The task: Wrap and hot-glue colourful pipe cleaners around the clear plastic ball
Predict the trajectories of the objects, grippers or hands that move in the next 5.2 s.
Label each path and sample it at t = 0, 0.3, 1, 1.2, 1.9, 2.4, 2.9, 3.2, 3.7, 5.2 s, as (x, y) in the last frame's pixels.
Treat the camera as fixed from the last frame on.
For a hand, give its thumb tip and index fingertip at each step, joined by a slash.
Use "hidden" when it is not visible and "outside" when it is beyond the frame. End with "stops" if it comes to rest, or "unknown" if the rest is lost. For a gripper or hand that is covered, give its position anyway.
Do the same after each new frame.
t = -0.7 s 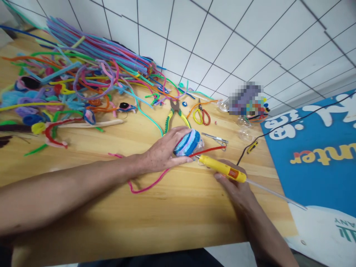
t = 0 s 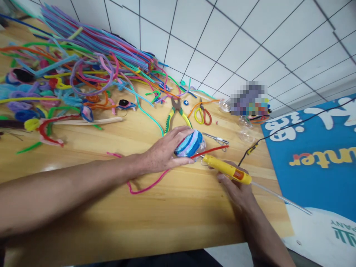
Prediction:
right hand: (216, 172)/(213, 170) (216, 173)/(212, 171) (216, 173)/(214, 173) (216, 173)/(214, 170) (217, 174)/(216, 176) (218, 173)/(216, 175) (217, 175)/(216, 178) (219, 173)/(218, 175) (219, 172)/(218, 174) (220, 168)/(218, 170)

